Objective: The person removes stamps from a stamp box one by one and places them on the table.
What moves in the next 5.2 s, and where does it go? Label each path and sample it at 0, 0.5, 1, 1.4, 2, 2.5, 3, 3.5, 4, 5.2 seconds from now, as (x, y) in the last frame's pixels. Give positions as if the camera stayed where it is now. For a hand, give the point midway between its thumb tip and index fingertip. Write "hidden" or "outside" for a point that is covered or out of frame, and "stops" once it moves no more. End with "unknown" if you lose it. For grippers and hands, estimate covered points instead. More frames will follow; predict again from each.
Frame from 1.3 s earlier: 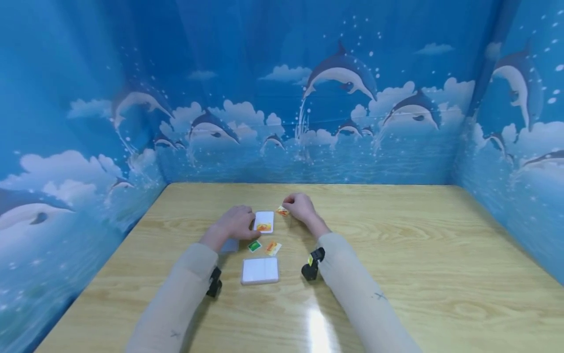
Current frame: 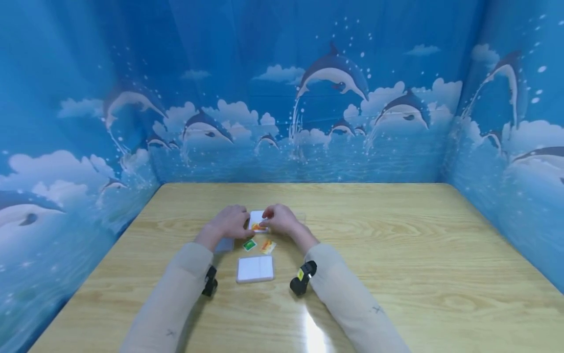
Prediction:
orange and yellow stamp: (258, 227) (258, 227) (258, 226) (258, 227) (258, 226) (259, 226) (262, 224) (262, 224) (261, 222) (265, 201)
right hand: (260, 222) (261, 225) (263, 225) (262, 227) (261, 227) (263, 223) (266, 222) (267, 225) (268, 223) (271, 204)

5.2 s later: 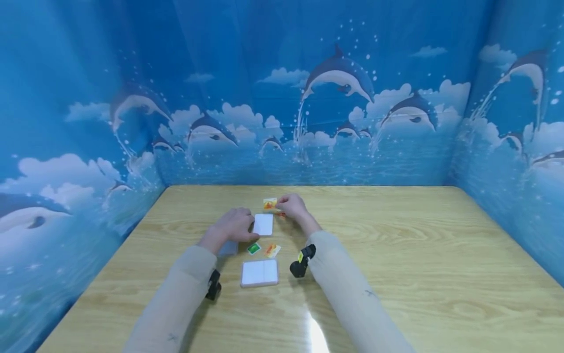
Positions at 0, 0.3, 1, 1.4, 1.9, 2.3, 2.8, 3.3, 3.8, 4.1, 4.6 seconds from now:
left hand: (254, 233) (254, 234) (253, 235) (254, 234) (254, 233) (257, 229) (264, 221) (287, 222) (295, 231) (296, 234) (297, 229)
right hand: (275, 206) (271, 208) (271, 212) (272, 212) (276, 203) (278, 198) (289, 204) (303, 221) stops

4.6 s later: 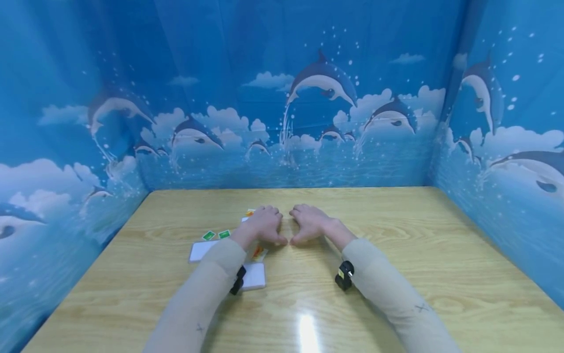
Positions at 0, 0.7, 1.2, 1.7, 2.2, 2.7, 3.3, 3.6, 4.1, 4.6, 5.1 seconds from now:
clear plastic box lid: (288, 227) (276, 222) (271, 221) (264, 219) (256, 223) (251, 224) stops
left hand: (284, 231) (275, 223) (267, 222) (260, 221) (254, 225) (249, 226) stops
right hand: (289, 227) (278, 223) (273, 223) (265, 222) (259, 224) (254, 227) (249, 228) stops

